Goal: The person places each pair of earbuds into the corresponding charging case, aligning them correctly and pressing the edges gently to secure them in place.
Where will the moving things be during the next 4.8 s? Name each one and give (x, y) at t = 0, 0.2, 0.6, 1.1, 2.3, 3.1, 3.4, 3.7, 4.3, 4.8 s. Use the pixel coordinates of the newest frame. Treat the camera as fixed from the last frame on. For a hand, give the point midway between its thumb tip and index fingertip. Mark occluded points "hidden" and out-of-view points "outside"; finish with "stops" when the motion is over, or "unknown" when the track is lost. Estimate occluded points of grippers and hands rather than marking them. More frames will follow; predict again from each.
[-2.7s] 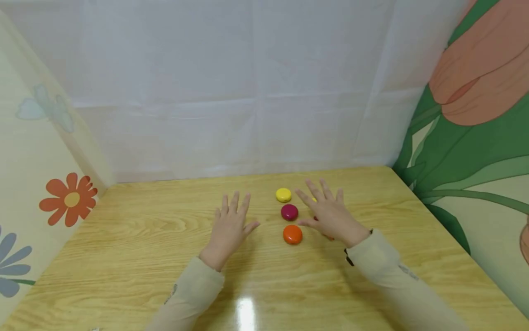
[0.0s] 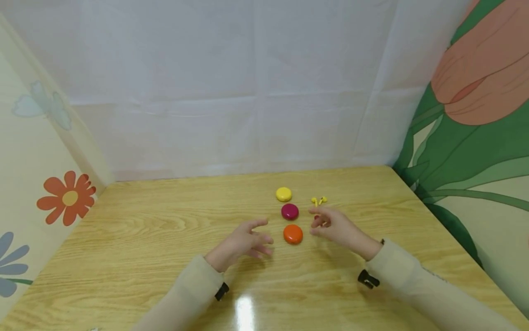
orange charging case: (293, 234) (293, 234) (293, 234) (293, 234) (293, 234) (293, 233) (292, 230) (290, 226) (286, 221) (283, 218)
left hand: (272, 230) (273, 231) (278, 234) (283, 235) (287, 237) (294, 235) (294, 235) (292, 231) (286, 226) (281, 215)
right hand: (314, 223) (313, 224) (313, 227) (311, 231) (304, 236) (302, 234) (302, 232) (299, 229) (296, 222) (292, 220)

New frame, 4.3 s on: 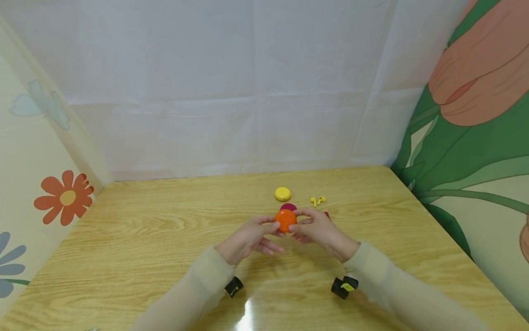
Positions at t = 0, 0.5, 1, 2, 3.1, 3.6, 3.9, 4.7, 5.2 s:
orange charging case: (285, 221) (283, 218) (281, 216) (281, 215) (281, 215) (284, 215) (284, 213) (280, 214) (277, 214)
left hand: (285, 225) (281, 214) (282, 209) (282, 208) (281, 207) (287, 214) (293, 219) (287, 223) (283, 223)
right hand: (295, 222) (291, 220) (288, 218) (288, 220) (288, 223) (292, 222) (293, 220) (318, 214) (331, 218)

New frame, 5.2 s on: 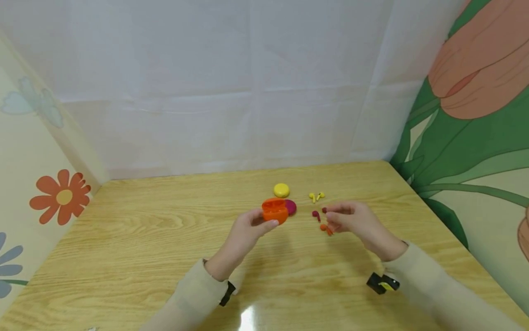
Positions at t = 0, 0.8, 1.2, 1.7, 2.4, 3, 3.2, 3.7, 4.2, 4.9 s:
orange earbud: hidden (331, 225) (331, 225) (331, 225) (331, 225) (331, 225) (332, 224) (332, 224) (335, 218) (327, 209)
right hand: (330, 214) (339, 220) (341, 226) (339, 233) (337, 234) (337, 235) (338, 235) (337, 235) (340, 231) (331, 217)

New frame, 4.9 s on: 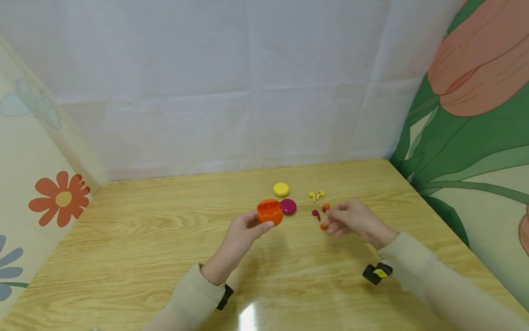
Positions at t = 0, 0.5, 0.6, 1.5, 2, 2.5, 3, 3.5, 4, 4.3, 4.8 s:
orange earbud: (327, 208) (320, 201) (318, 201) (304, 198) (296, 198) (290, 198) (283, 197) (280, 198) stops
right hand: (331, 216) (322, 210) (321, 209) (307, 206) (300, 208) (293, 209) (285, 208) (282, 210) (280, 212) (281, 211) (281, 207)

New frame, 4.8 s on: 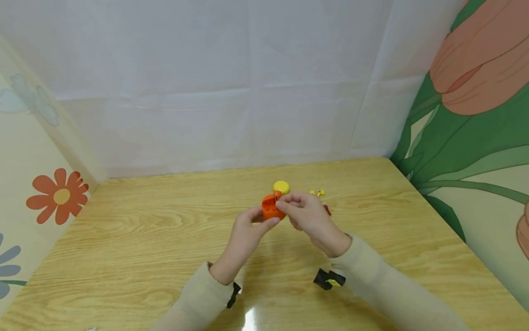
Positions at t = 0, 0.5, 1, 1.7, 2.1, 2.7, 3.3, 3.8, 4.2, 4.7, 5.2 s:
orange earbud: (278, 195) (277, 194) (280, 192) (286, 189) (281, 194) (280, 197) (279, 202) (278, 204) (275, 203) (272, 205) (270, 203)
left hand: (282, 216) (282, 216) (282, 216) (282, 215) (283, 213) (282, 213) (282, 215) (281, 215) (277, 215) (272, 215) (270, 213)
right hand: (282, 206) (281, 205) (286, 202) (290, 199) (284, 204) (285, 205) (285, 202) (296, 200) (312, 203) (323, 205) (328, 209)

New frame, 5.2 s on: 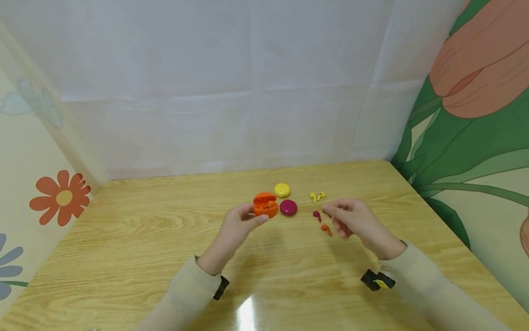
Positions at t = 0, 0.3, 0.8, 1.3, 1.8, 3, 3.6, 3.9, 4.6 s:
orange earbud: (326, 229) (326, 229) (326, 229) (326, 229) (326, 229) (324, 223) (319, 216) (316, 213) (307, 213)
right hand: (329, 211) (331, 217) (333, 224) (334, 229) (332, 232) (330, 231) (324, 224) (320, 222) (311, 222)

